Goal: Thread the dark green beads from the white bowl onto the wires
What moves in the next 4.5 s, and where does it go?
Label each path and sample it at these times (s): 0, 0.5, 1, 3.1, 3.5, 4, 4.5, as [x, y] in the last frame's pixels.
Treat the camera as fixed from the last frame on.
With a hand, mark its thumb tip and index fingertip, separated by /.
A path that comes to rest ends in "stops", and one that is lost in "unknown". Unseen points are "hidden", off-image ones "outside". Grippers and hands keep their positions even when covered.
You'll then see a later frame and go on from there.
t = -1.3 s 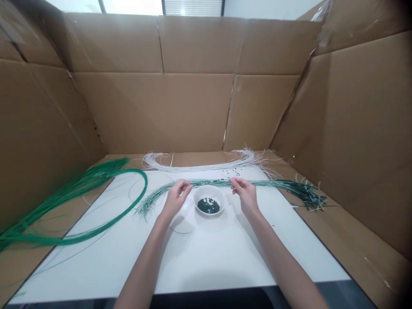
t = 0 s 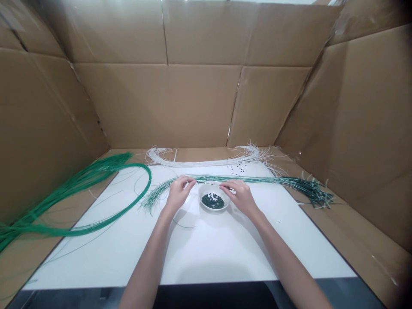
beaded green wire: [207, 183] [209, 183] [207, 189] [223, 176] hidden hidden hidden
thin white strand: hidden hidden hidden hidden hidden [207, 162] [219, 141]
left hand: [195, 181]/[196, 184] [193, 182]/[194, 183] [206, 190]/[206, 191] [173, 177]/[168, 178] [199, 167]/[201, 164] [202, 166]/[203, 167] [201, 160]/[199, 158]
right hand: [222, 187]/[220, 188] [228, 187]/[225, 177] [212, 198]/[209, 189] [284, 168]/[282, 167] [221, 167]/[220, 166] [216, 162]/[216, 165] [245, 124]/[238, 122]

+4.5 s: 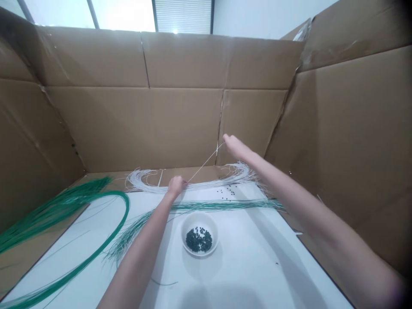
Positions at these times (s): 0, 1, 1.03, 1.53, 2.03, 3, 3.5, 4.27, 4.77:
thin white strand: [205, 163] [199, 133] [195, 134] [191, 151] [159, 185] [151, 182] [154, 181] [156, 179] [138, 200]
left hand: [188, 184]/[186, 181] [201, 174]/[191, 154] [200, 171]/[192, 155] [157, 167]/[162, 170] [150, 174]/[155, 174] unknown
right hand: [230, 146]/[224, 143] [211, 122]/[213, 127] [207, 122]/[210, 128] [230, 139]/[229, 142] [175, 202]/[174, 187] [145, 176]/[149, 180] unknown

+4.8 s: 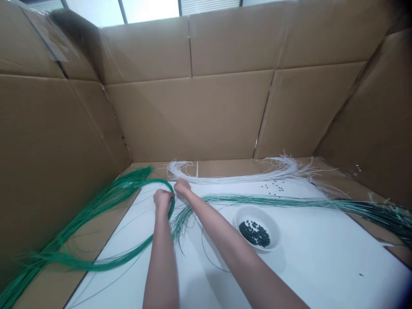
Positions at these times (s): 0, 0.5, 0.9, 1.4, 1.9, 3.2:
thin white strand: [182, 188] [225, 167] [225, 176] [242, 177] [262, 179] [264, 170]
thin green wire: [173, 191] [195, 168] [216, 176] [209, 173] [244, 164] [254, 175]
left hand: [173, 192]/[171, 194] [177, 191]/[172, 187] [204, 153]/[211, 154] [160, 146]/[170, 142] [235, 161]/[237, 168] [259, 177]/[259, 184]
right hand: [173, 183]/[175, 181] [225, 140]/[221, 142] [224, 180]/[225, 184] [236, 178]/[238, 181] [262, 164]/[257, 171] [271, 160]/[264, 159]

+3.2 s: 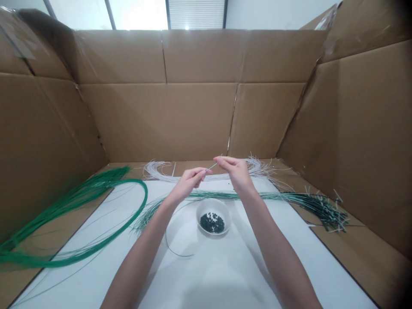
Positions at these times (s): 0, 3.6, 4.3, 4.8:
thin white strand: [212, 167] [207, 185] [205, 191] [201, 201]
thin green wire: [205, 171] [198, 189] [202, 192] [200, 210]
right hand: [218, 158]/[215, 158] [211, 180]/[213, 179] [207, 194]/[208, 192] [212, 226]/[209, 227]

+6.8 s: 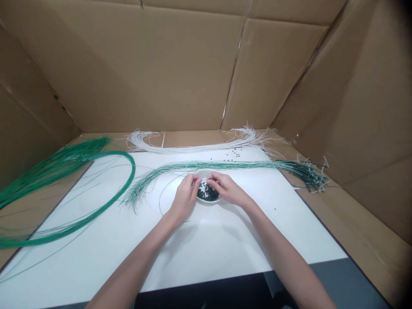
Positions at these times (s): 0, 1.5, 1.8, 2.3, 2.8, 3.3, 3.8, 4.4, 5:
right hand: [209, 180]/[208, 185] [211, 177]/[205, 175] [211, 177]/[205, 176] [211, 178]/[204, 179] [210, 179]/[203, 181] [209, 179]/[205, 181] [209, 179]/[204, 180] [212, 177]/[204, 172] [214, 175]/[205, 173]

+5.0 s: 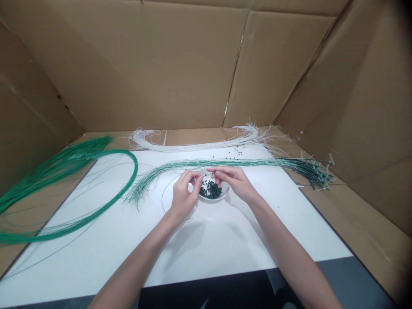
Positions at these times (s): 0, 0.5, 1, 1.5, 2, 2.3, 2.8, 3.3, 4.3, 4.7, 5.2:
right hand: [216, 173]/[207, 171] [216, 173]/[207, 170] [216, 178]/[205, 175] [216, 177]/[205, 175] [215, 178]/[205, 175] [213, 179]/[205, 177] [214, 179]/[214, 177] stops

